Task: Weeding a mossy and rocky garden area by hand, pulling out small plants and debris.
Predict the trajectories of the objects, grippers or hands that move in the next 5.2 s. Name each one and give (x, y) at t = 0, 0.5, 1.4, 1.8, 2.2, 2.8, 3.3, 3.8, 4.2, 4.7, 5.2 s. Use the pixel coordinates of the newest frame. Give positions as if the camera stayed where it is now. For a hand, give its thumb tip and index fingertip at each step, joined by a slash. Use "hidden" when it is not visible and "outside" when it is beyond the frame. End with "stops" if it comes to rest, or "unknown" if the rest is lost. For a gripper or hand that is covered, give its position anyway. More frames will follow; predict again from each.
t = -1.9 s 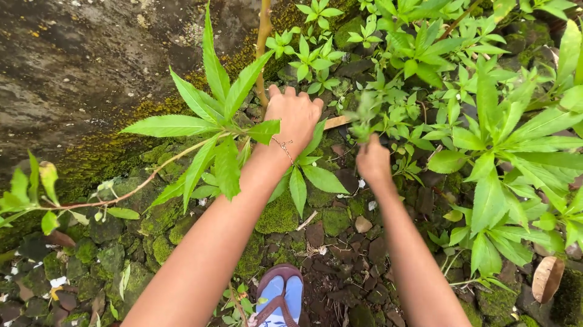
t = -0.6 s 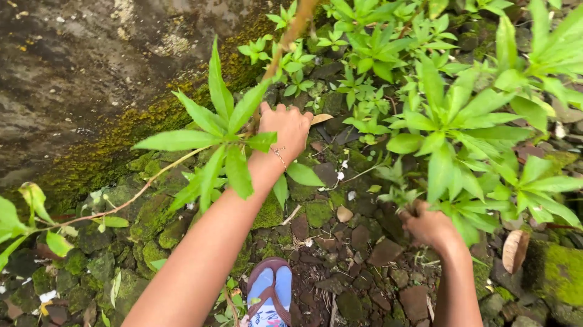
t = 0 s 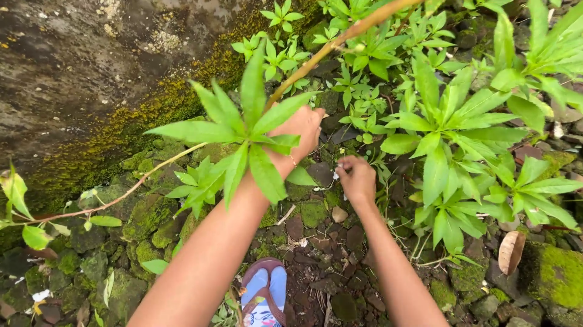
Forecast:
bunch of thin leafy weeds: (364, 118) (364, 118) (364, 118) (364, 118) (364, 118) (361, 129) (366, 142) (362, 117) (351, 116) (375, 112) (370, 107)
left hand: (315, 128)/(313, 124) (316, 146)/(313, 135) (309, 155)/(304, 149) (313, 154)/(298, 157) (318, 139)/(306, 143) (315, 142)/(305, 144) (313, 136)/(301, 135) (314, 152)/(307, 145) (309, 150)/(302, 148) (306, 153)/(304, 149) (299, 155)/(299, 146)
right hand: (337, 170)/(338, 163) (342, 161)/(340, 161) (375, 166)/(373, 164) (364, 159)/(363, 156) (369, 177)/(365, 178) (363, 148)/(364, 139) (360, 143)/(361, 141) (350, 142)/(349, 138) (348, 133)/(342, 138) (363, 145)/(372, 134) (373, 130)/(375, 132)

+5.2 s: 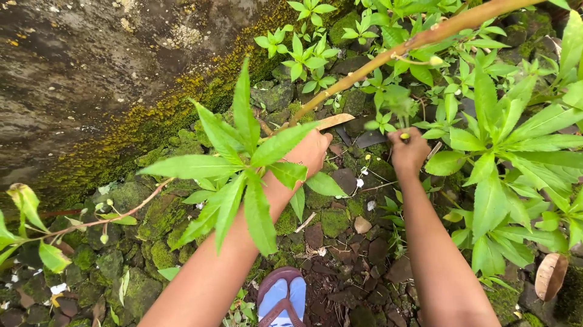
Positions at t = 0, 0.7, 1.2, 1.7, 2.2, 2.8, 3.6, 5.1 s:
bunch of thin leafy weeds: (399, 107) (392, 109) (381, 101) (400, 97) (353, 170) (385, 182) (392, 208) outside
left hand: (319, 156)/(319, 146) (320, 153)/(318, 146) (319, 148)/(319, 139) (320, 150)/(318, 141) (338, 158)/(334, 152) (337, 159)/(336, 151) (353, 171)/(357, 160) outside
right hand: (398, 130)/(400, 133) (395, 135)/(393, 130) (376, 135)/(377, 122) (389, 138)/(388, 138) (367, 184)/(367, 175) (416, 200)/(412, 186) (418, 237)/(418, 223) outside

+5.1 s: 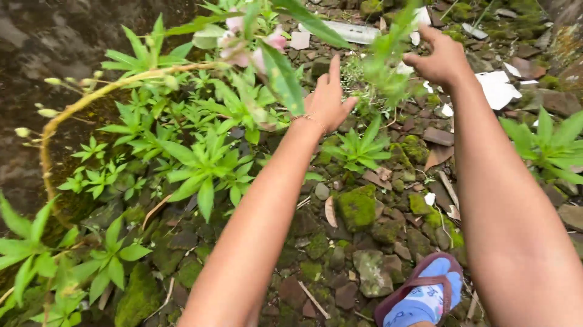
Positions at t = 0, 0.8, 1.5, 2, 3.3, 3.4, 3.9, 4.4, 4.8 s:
tall balsam plant with a long orange stem: (96, 94) (96, 94) (96, 94) (104, 118) outside outside outside outside outside
bunch of thin leafy weeds: (387, 64) (349, 111) stops
handful of small weed seedlings: hidden hidden hidden hidden (219, 172) (218, 175) (197, 166) (220, 164) (238, 142)
left hand: (360, 96)/(338, 51) (261, 194)/(263, 164) (167, 210)/(174, 189) (130, 159)/(139, 151) (38, 163)/(30, 147) (40, 165)/(32, 147) (46, 166)/(37, 151) (48, 172)/(36, 154) (45, 169)/(34, 150)
right hand: (407, 63)/(421, 29) (344, 125)/(339, 113) (216, 204)/(214, 191) (215, 184)/(214, 176) (232, 176)/(223, 170) (233, 176)/(225, 176) (205, 169)/(207, 173) (231, 166)/(237, 157) (233, 160)/(231, 152)

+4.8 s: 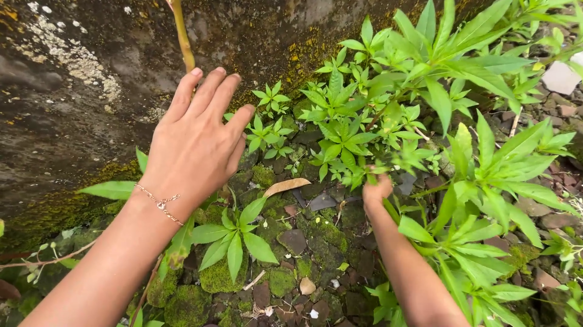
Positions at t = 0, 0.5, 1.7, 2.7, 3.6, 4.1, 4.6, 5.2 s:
tall balsam plant with a long orange stem: (184, 41) (183, 43) (190, 41) (216, 47) (201, 47) (201, 43) stops
handful of small weed seedlings: (392, 163) (392, 159) (405, 150) (374, 154) (360, 165) (331, 153) (369, 145) (379, 148)
left hand: (242, 139)/(245, 111) (240, 137)/(242, 113) (240, 128)/(242, 106) (252, 134)/(257, 108) (242, 131)/(246, 111) stops
right hand: (373, 177)/(376, 167) (373, 175)/(383, 176) (395, 154)/(396, 151) (362, 168)/(371, 160) (343, 172)/(344, 164) (326, 166)/(330, 162) (349, 171)/(354, 166) (371, 167)/(373, 159)

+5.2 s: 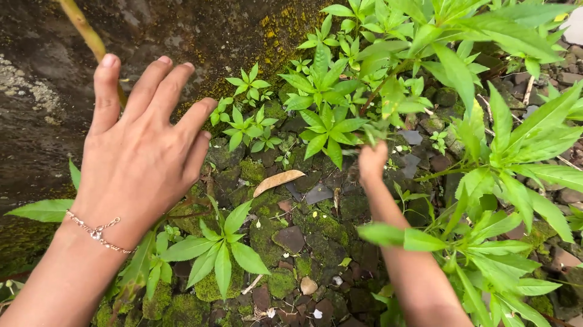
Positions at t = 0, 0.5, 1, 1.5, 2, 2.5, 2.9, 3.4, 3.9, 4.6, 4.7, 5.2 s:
tall balsam plant with a long orange stem: (89, 35) (86, 38) (85, 35) (70, 35) (71, 34) (66, 33) (64, 37) (63, 38) (63, 39) hidden hidden hidden
handful of small weed seedlings: (375, 130) (383, 127) (404, 120) (385, 107) (397, 110) (382, 114) (392, 111) (365, 121) (361, 118) (409, 100) (402, 98) (434, 92)
left hand: (204, 133)/(208, 109) (199, 138)/(201, 113) (199, 132)/(202, 109) (192, 129)/(194, 105) (192, 129)/(193, 106) (191, 130)/(190, 106) (185, 128)/(187, 107) (185, 129)/(187, 107) (185, 128)/(188, 107) (187, 123)/(191, 96) stops
right hand: (369, 152)/(370, 142) (362, 146)/(375, 144) (383, 135)/(387, 128) (364, 129)/(370, 127) (363, 131)/(373, 120) (364, 135)/(364, 128) (377, 125)/(375, 119) (345, 141)/(347, 129) (360, 131)/(368, 125) (378, 118)/(396, 120) (375, 116)/(393, 118) (410, 132)/(413, 125)

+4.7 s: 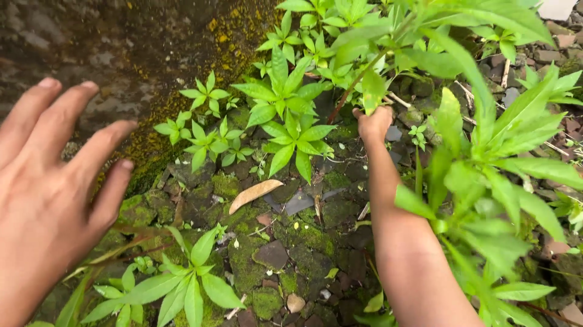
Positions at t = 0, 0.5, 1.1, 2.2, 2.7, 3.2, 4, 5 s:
handful of small weed seedlings: (381, 91) (413, 82) (417, 118) (452, 139) (433, 131) (443, 84) (390, 100) (391, 135)
broad-leaved plant with a green stalk: (483, 159) (483, 159) (512, 191) (521, 221) (516, 225) (527, 201) (531, 202) (514, 220)
left hand: (123, 162)/(123, 130) (118, 161)/(122, 131) (131, 167)/(135, 137) unknown
right hand: (355, 112)/(373, 112) (393, 127)/(395, 118) (426, 140)/(426, 150) (461, 164)/(469, 159) (448, 165)/(444, 170) (429, 127)/(434, 134) (387, 142)/(389, 140) (392, 173)/(401, 170)

